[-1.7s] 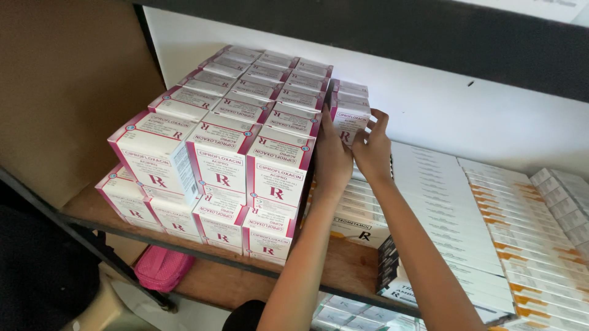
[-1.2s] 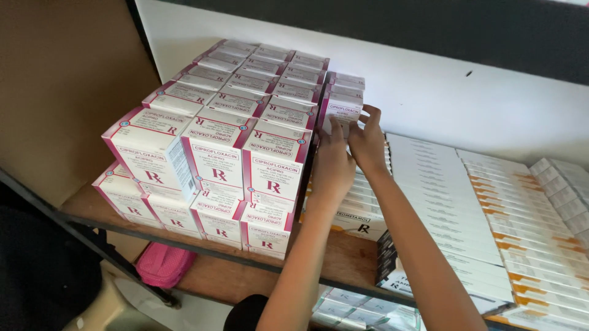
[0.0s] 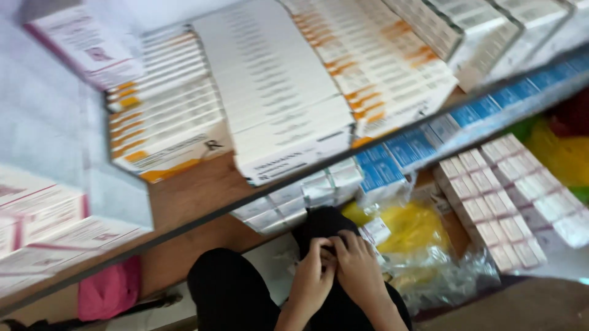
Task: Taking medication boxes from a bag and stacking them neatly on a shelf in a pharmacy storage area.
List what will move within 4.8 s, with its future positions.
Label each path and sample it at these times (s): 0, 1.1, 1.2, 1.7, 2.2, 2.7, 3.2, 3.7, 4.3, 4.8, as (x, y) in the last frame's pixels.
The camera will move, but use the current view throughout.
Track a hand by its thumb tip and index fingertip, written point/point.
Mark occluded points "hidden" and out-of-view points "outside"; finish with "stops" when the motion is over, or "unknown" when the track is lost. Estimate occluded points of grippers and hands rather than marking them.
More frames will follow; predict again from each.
white and pink Ciprofloxacin box: (375, 231) (375, 231) (383, 236) (388, 248) (407, 252) (424, 268) (434, 269) (452, 257) (450, 242) (446, 234)
clear plastic bag: (419, 257) (419, 257) (417, 252) (425, 258) (432, 254) (423, 254) stops
left hand: (334, 260)/(331, 246) (408, 253)/(405, 245) (407, 256)/(404, 243) (405, 255)/(393, 231) (426, 256)/(424, 235) (441, 265)/(444, 248) (448, 258)/(441, 249) (469, 242)/(458, 230) (469, 227)/(455, 209) (457, 223)/(445, 196)
right hand: (336, 258)/(333, 238) (421, 291)/(419, 286) (424, 288)/(423, 284) (433, 294)/(432, 292) (442, 279)/(446, 270) (456, 263)/(459, 254) (471, 262)/(463, 259) (489, 256)/(480, 250) (490, 242)/(482, 232) (485, 235)/(474, 219)

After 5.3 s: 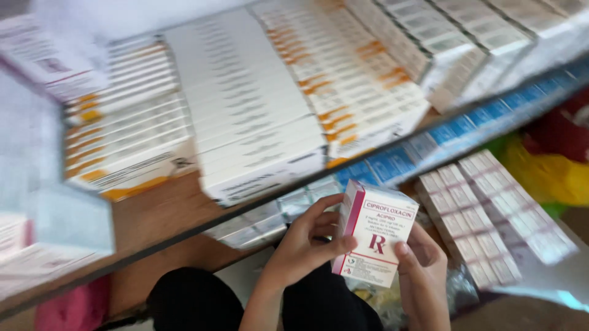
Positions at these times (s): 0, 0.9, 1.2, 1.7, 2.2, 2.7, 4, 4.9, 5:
white and pink Ciprofloxacin box: (375, 235) (123, 185) outside outside outside outside outside (3, 87) (1, 87)
left hand: (354, 245)/(349, 200) (89, 216)/(61, 170) outside outside (42, 143)/outside (50, 140)/outside (37, 153)/outside (76, 205)/(51, 192) (81, 200)/(65, 188)
right hand: (399, 242)/(395, 214) (150, 182)/(157, 136) (36, 126)/(32, 78) (39, 94)/(12, 53) (31, 86)/(11, 47) (28, 89)/(19, 45) (31, 90)/(26, 45) (26, 88)/(26, 43) (23, 90)/(24, 45)

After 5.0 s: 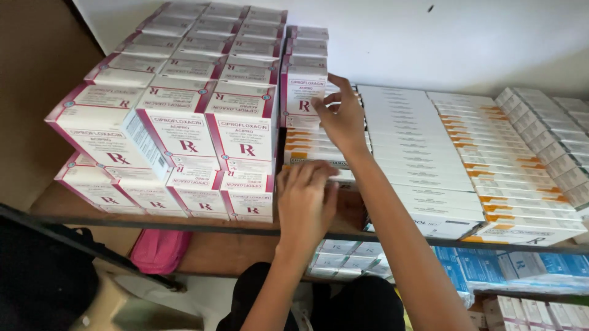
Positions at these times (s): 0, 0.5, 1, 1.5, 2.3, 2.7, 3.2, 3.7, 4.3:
left hand: (332, 184)/(334, 173) (320, 173)/(331, 158) (332, 180)/(337, 156) (349, 186)/(352, 172) outside outside outside outside outside
right hand: (313, 101)/(327, 78) (347, 170)/(339, 157) (355, 180)/(347, 157) (377, 209)/(385, 193) outside outside outside outside outside

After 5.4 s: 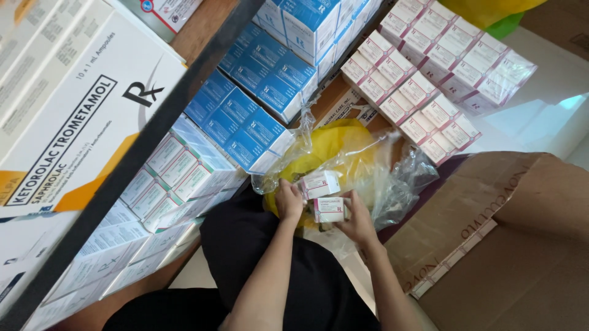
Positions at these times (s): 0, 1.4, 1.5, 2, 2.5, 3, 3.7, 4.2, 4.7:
white and pink Ciprofloxacin box: (330, 210) (337, 206) (338, 207) (346, 195) (352, 196) (347, 192) (328, 199) (288, 218) (212, 259)
white and pink Ciprofloxacin box: (319, 185) (323, 180) (324, 180) (317, 173) stops
left hand: (295, 185)/(290, 185) (305, 201)/(311, 173) (309, 203)/(312, 171) (326, 210)/(328, 179) (336, 201)/(335, 185) (328, 198)/(326, 184) (295, 221)/(295, 198) (234, 263)/(239, 227) outside/(124, 295)
right hand: (334, 219)/(343, 197) (334, 220)/(352, 198) (334, 221)/(354, 199) (346, 209)/(364, 188) (368, 201)/(362, 186) (365, 198)/(361, 185) (348, 211)/(345, 188) (307, 232)/(308, 199) (237, 267)/(237, 220)

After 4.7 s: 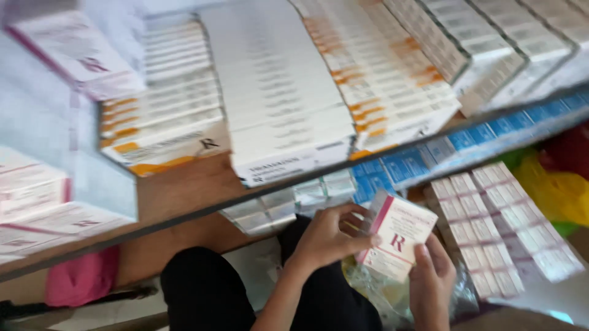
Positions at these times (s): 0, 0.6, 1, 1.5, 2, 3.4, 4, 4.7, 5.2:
white and pink Ciprofloxacin box: (397, 237) (344, 230) (271, 221) (123, 138) (85, 95) (78, 93) (78, 93) hidden hidden
left hand: (377, 243)/(370, 222) (308, 253)/(300, 224) (216, 260)/(210, 218) (67, 190)/(18, 151) (78, 155)/outside (119, 206)/(94, 186) (289, 249)/(282, 265) (397, 261)/(389, 262) (408, 273)/(407, 267)
right hand: (421, 246)/(417, 226) (374, 233)/(371, 212) (302, 220)/(307, 194) (120, 160)/(117, 101) (80, 109)/(77, 54) (148, 183)/(134, 170) (296, 265)/(296, 259) (374, 289)/(376, 281) (414, 292)/(412, 288)

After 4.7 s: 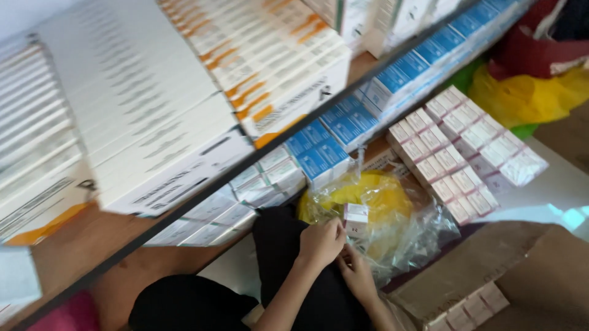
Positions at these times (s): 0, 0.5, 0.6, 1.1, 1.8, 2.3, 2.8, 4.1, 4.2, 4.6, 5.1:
white and pink Ciprofloxacin box: (355, 219) (365, 215) (364, 213) (362, 217) (367, 220) (389, 228) (392, 231) (397, 209) (398, 207) (396, 201) (374, 190)
clear plastic bag: (373, 221) (373, 221) (373, 221) (373, 221) (379, 205) (374, 206) (372, 239) stops
left hand: (344, 228)/(338, 230) (369, 227)/(368, 221) (368, 224)/(371, 218) (361, 221)/(361, 203) (360, 215)/(371, 203) (359, 218)/(364, 204) (387, 232)/(383, 217) (390, 199)/(385, 188) (390, 198)/(384, 185) (384, 197)/(375, 180) (348, 194)/(342, 170)
right hand: (338, 257)/(338, 247) (378, 243)/(376, 239) (382, 237)/(381, 235) (372, 232)/(381, 211) (385, 226)/(382, 205) (390, 230)/(403, 211) (406, 221)/(419, 205) (424, 212)/(407, 210) (425, 209)/(407, 206) (426, 204)/(414, 196) (405, 194)/(389, 183)

